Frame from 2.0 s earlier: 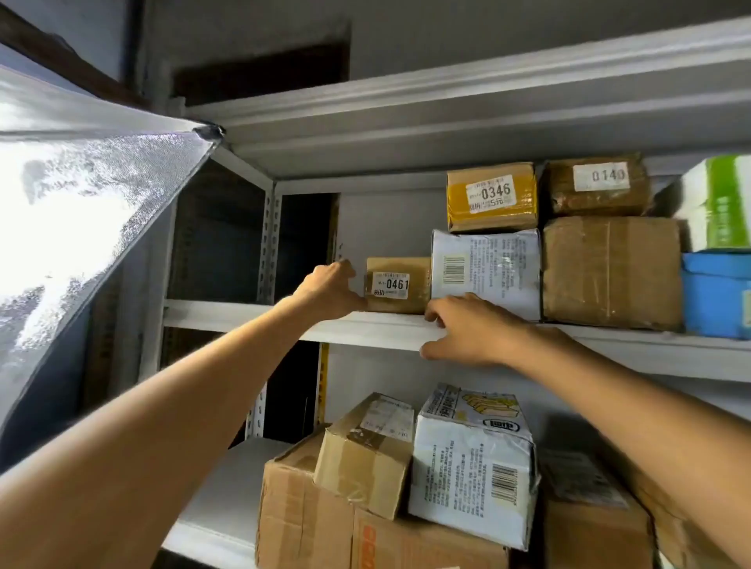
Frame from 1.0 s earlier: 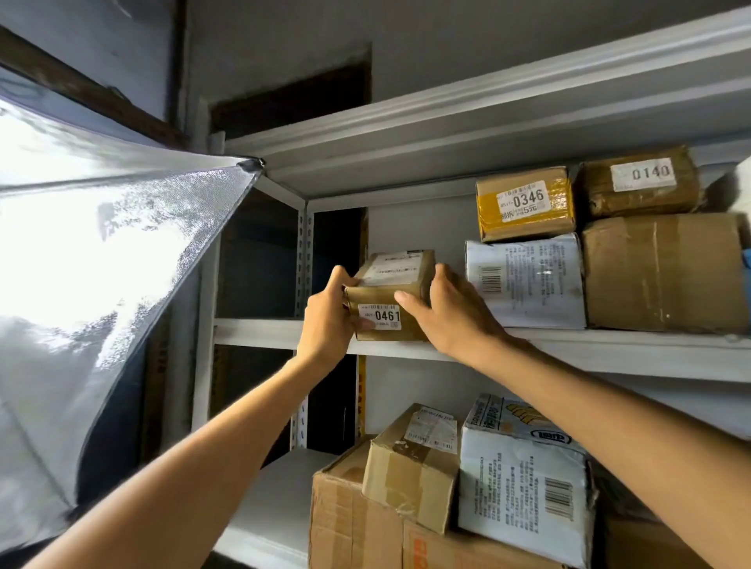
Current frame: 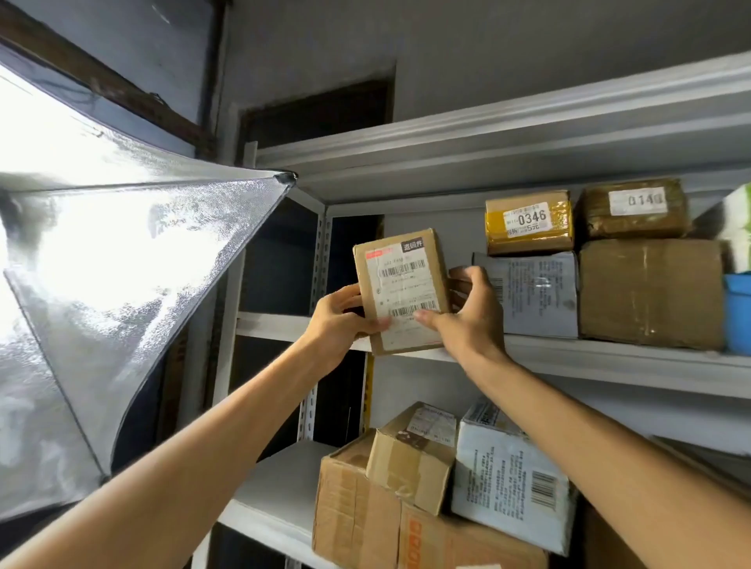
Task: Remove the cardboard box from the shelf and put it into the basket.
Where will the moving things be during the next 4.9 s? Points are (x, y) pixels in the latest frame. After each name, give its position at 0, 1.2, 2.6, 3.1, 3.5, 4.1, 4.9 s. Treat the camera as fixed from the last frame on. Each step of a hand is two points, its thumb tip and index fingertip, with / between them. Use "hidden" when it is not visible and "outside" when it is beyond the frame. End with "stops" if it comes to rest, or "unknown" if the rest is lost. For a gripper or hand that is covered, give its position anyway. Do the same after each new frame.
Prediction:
small brown box labeled 0461: (402, 291) (399, 262) (383, 297) (394, 303) stops
yellow-taped box labeled 0346: (529, 222) (529, 222) (529, 222) (529, 222) (525, 222) (526, 204) (508, 196)
left hand: (385, 326)/(383, 291) (366, 262)/(391, 273) (382, 292)/(358, 258) (463, 287)/(458, 246) (499, 250)/(476, 219) (506, 198)/(481, 209) (482, 264)/(472, 212)
right hand: (420, 311)/(451, 276) (418, 257)/(427, 234) (395, 290)/(415, 280) (491, 270)/(501, 266) (560, 227)/(561, 208) (547, 192)/(567, 199) (538, 242)/(579, 185)

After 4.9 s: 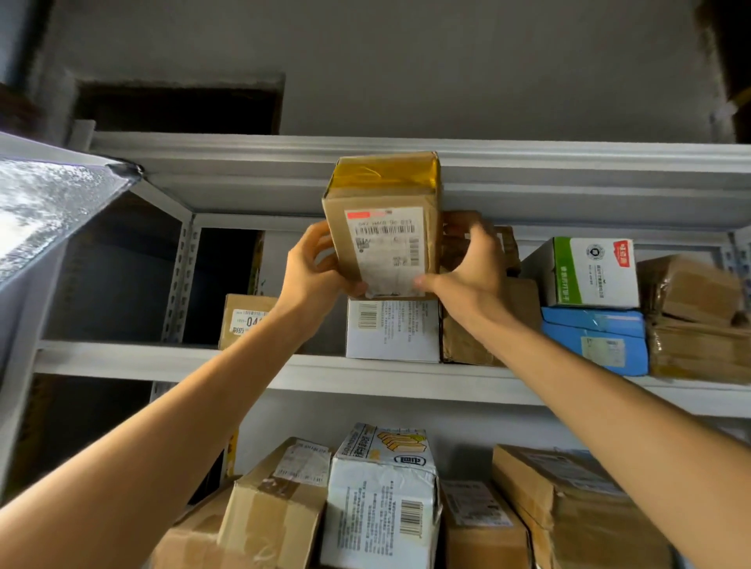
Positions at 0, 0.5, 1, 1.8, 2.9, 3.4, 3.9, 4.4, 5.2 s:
yellow-taped box labeled 0346: (384, 226) (401, 211) (347, 192) (262, 257) (258, 269) stops
white printed toast carton: (393, 328) (393, 328) (393, 328) (393, 328) (393, 328) (392, 322) (392, 309) (390, 305) (400, 244)
left hand: (358, 291)/(350, 238) (434, 291)/(383, 193) (303, 181)/(320, 205) (244, 259)/(238, 252) (329, 297)/(327, 270) (372, 315)/(365, 282) (376, 313)/(352, 306) (373, 318)/(368, 312) (382, 320)/(340, 236)
right hand: (409, 272)/(443, 223) (439, 243)/(423, 246) (388, 183)/(386, 183) (282, 254)/(304, 247) (389, 286)/(399, 267) (426, 325)/(428, 303) (399, 293)/(431, 290) (403, 326)/(435, 298) (418, 297)/(432, 278)

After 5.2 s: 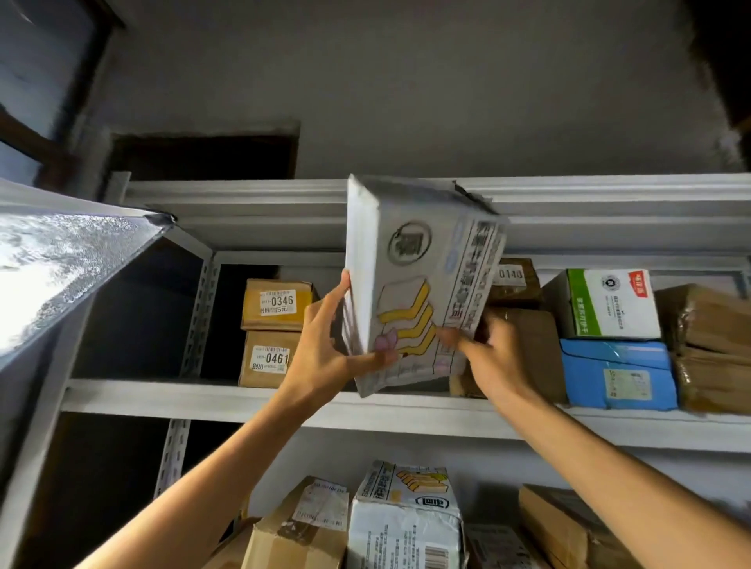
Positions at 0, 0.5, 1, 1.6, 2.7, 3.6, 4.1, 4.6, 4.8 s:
white printed toast carton: (417, 282) (401, 271) (412, 251) (380, 355) (366, 356) (376, 355) stops
small taped brown box labeled 0140: (515, 280) (515, 280) (515, 280) (515, 280) (515, 280) (515, 280) (499, 278) (496, 247) (497, 250)
left hand: (401, 357)/(358, 275) (358, 317)/(365, 290) (352, 231)/(381, 248) (353, 360)/(339, 327) (347, 346)/(327, 307) (473, 321)/(449, 304) (511, 298)/(477, 265) (479, 272)/(459, 243) (479, 287)/(455, 249)
right hand: (435, 332)/(448, 313) (443, 306)/(467, 273) (455, 223)/(456, 245) (408, 362)/(422, 333) (388, 362)/(399, 349) (538, 313)/(559, 303) (513, 277)/(536, 261) (516, 263)/(540, 249) (514, 277)/(533, 242)

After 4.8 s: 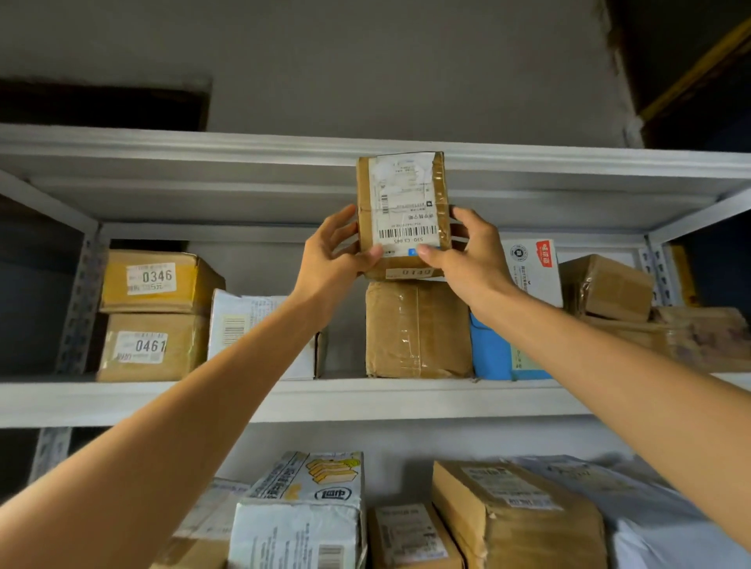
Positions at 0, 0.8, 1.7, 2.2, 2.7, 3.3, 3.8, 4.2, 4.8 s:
small taped brown box labeled 0140: (404, 215) (401, 219) (297, 229) (270, 262) (274, 263) (264, 264) stops
larger plain taped brown box: (419, 328) (419, 328) (419, 328) (419, 328) (419, 328) (416, 330) (427, 320) (417, 310) (422, 309)
left hand: (380, 255)/(358, 214) (407, 299)/(349, 219) (271, 219)/(258, 219) (245, 268)/(228, 252) (261, 267)/(241, 246) (394, 314)/(375, 288) (396, 336)/(396, 307) (414, 334)/(383, 294) (403, 314)/(388, 320)
right hand: (418, 243)/(439, 206) (426, 255)/(417, 242) (310, 221)/(327, 219) (292, 262)/(301, 258) (346, 287)/(346, 268) (446, 307)/(452, 290) (438, 288)/(474, 268) (429, 304)/(471, 269) (428, 302)/(450, 295)

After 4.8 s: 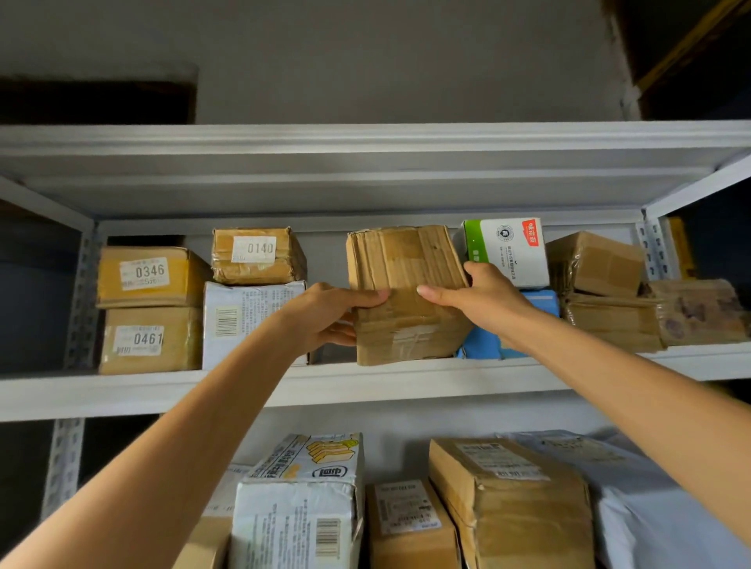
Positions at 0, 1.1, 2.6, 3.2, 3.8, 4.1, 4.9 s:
larger plain taped brown box: (407, 293) (379, 200) (375, 286) (366, 312) stops
left hand: (388, 299)/(376, 305) (406, 287)/(360, 164) (354, 266)/(335, 268) (348, 310)/(329, 296) (339, 328)/(318, 287) (402, 313)/(392, 271) (492, 294)/(460, 275)
right hand: (413, 286)/(437, 279) (417, 284)/(411, 252) (385, 277)/(407, 261) (384, 324)/(397, 294) (380, 331)/(400, 300) (446, 331)/(458, 309) (597, 294)/(594, 281)

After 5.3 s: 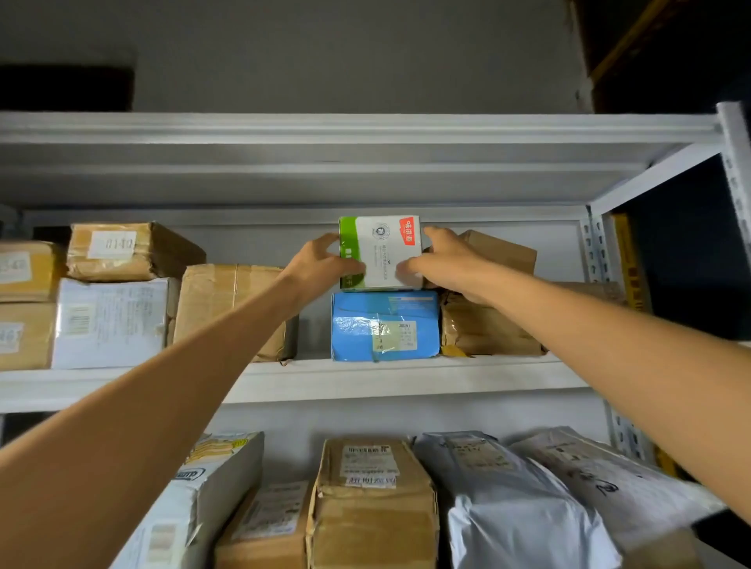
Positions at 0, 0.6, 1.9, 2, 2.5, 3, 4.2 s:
green and white cardboard box: (380, 252) (370, 216) outside outside hidden hidden hidden
left hand: (363, 269)/(348, 240) (329, 209)/(332, 222) outside/(744, 233) outside unknown
right hand: (399, 272)/(396, 250) (386, 192)/(410, 206) outside unknown

